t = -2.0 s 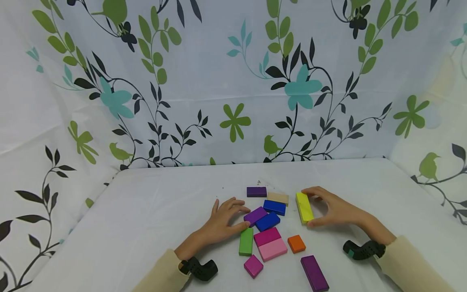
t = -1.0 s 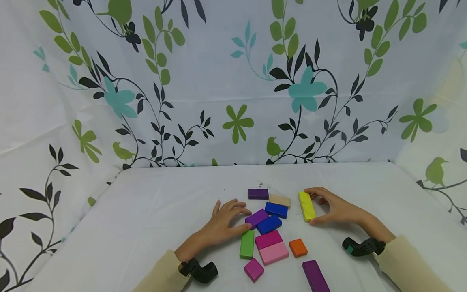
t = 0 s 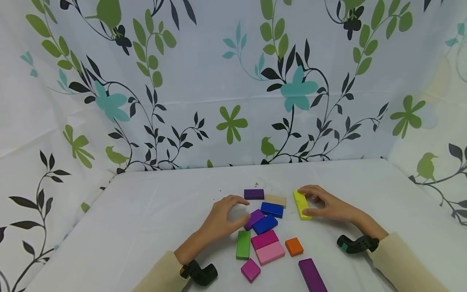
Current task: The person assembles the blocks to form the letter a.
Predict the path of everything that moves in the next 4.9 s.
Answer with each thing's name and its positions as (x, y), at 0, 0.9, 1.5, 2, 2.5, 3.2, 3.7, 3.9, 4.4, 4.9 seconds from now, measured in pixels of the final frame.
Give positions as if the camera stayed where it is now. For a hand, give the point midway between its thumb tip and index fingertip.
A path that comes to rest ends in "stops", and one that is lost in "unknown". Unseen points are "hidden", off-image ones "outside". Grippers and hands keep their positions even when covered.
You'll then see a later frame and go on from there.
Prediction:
tan wooden block: (276, 200) (276, 200) (276, 200) (277, 200) (277, 201) (278, 202) (280, 199) (281, 198) (281, 197) (284, 195)
left hand: (245, 210) (265, 202) (277, 198) (278, 197) (276, 197) (275, 199) (277, 196) (277, 195) (275, 196) (278, 193)

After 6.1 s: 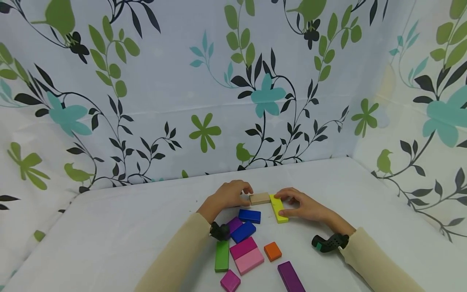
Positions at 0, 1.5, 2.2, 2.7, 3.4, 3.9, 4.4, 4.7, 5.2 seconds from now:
left hand: (247, 199) (236, 205) (239, 205) (240, 204) (240, 202) (246, 201) (259, 210) (267, 221) (274, 243)

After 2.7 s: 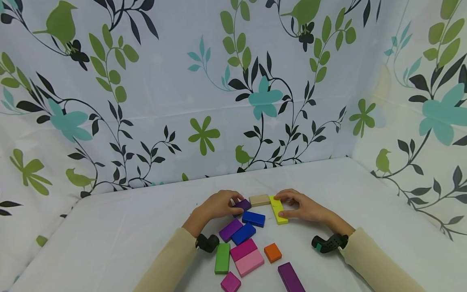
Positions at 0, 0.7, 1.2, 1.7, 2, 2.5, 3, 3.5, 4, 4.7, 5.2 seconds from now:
orange square block: (273, 252) (273, 252) (273, 252) (273, 252) (273, 252) (273, 252) (274, 251) (277, 241) (281, 236) (285, 233) (286, 229)
left hand: (240, 206) (239, 204) (245, 202) (258, 211) (266, 222) (273, 244) (273, 253) (275, 242) (278, 237) (279, 233) (280, 229)

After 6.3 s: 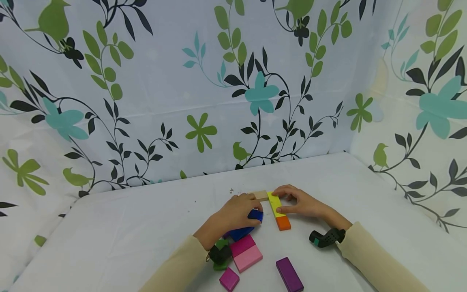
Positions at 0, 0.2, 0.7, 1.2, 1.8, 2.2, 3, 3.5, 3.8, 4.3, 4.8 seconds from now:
blue block: (255, 215) (255, 216) (254, 220) (252, 220) (263, 225) stops
left hand: (258, 217) (257, 218) (255, 223) (250, 220) (260, 226) (262, 226) (264, 226) (254, 222) (247, 223) (242, 234) (243, 238)

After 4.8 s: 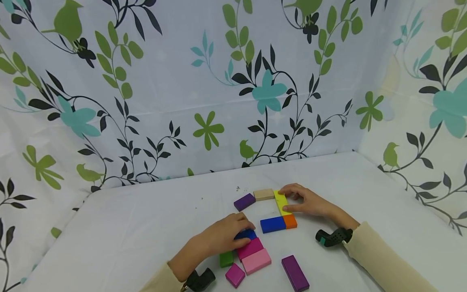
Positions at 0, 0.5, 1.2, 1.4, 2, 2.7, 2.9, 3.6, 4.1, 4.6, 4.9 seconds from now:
left hand: (249, 235) (246, 236) (245, 234) (246, 235) (247, 232) (248, 232) (249, 233) (254, 229) (267, 234) (278, 247) (288, 263)

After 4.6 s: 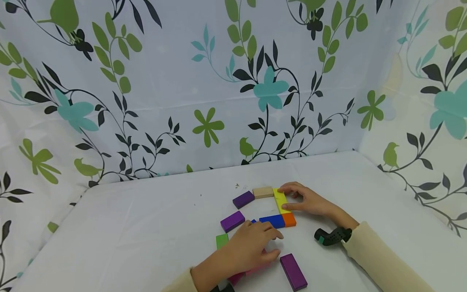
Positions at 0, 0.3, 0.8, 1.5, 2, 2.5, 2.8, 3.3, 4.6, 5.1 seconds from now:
long plum purple block: (293, 272) (293, 272) (294, 271) (296, 269) (297, 258) (298, 250) (298, 245) (299, 239) stops
left hand: (277, 246) (287, 262) (292, 269) (294, 269) (294, 259) (296, 252) (296, 249) (296, 244) (284, 244) (275, 244)

